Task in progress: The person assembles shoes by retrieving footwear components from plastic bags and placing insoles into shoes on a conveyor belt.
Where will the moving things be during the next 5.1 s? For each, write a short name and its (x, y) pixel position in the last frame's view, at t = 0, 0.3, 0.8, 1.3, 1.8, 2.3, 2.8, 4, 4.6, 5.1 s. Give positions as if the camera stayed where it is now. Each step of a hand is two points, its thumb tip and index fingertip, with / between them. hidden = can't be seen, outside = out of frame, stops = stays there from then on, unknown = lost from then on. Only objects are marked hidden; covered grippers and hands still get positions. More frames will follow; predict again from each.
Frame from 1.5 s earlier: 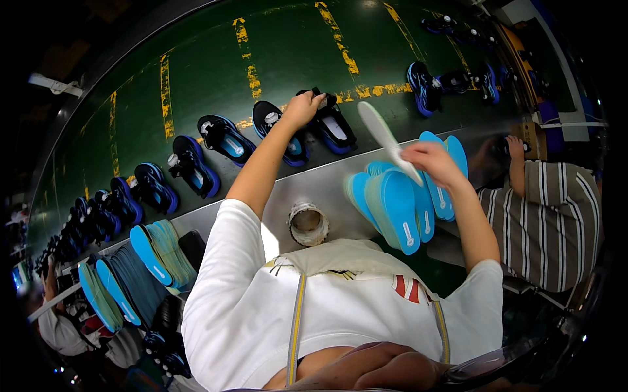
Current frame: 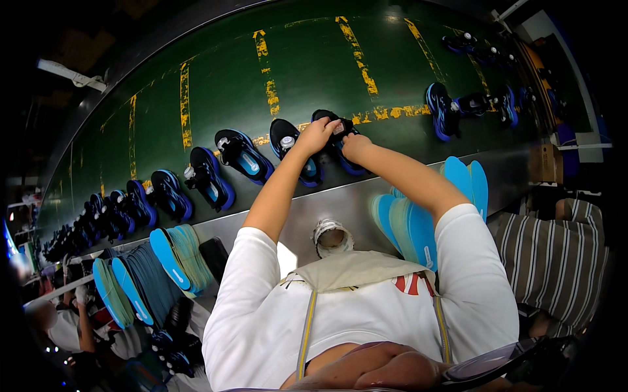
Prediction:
light blue insole: hidden hidden (351, 149) (339, 136) stops
black and blue sneaker: (339, 143) (340, 142) (340, 144) (336, 143) (321, 130) stops
black and blue sneaker: (441, 111) (441, 111) (441, 111) (441, 111) (441, 111) (441, 110) (375, 110) (370, 114) (375, 124) (377, 126)
light blue insole: (458, 182) (458, 182) (458, 182) (458, 182) (458, 182) (458, 182) (458, 182) (458, 164) (381, 129) (374, 131)
left hand: (337, 122)/(330, 127) (335, 122)/(327, 125) (335, 134)/(329, 123) (326, 131)/(327, 128) (315, 114)/(313, 111) (335, 181)/(331, 188) (377, 234)/(376, 228) (378, 126)/(371, 97) (366, 98)/(359, 100) (374, 104)/(362, 104)
right hand: (347, 153)/(350, 152) (345, 155)/(348, 154) (370, 160)/(366, 145) (466, 219)/(482, 206) (473, 224)/(486, 208) (448, 140)/(452, 122) (388, 129)/(386, 120) (479, 194)/(481, 180) (407, 133)/(409, 134) (388, 135)/(390, 127)

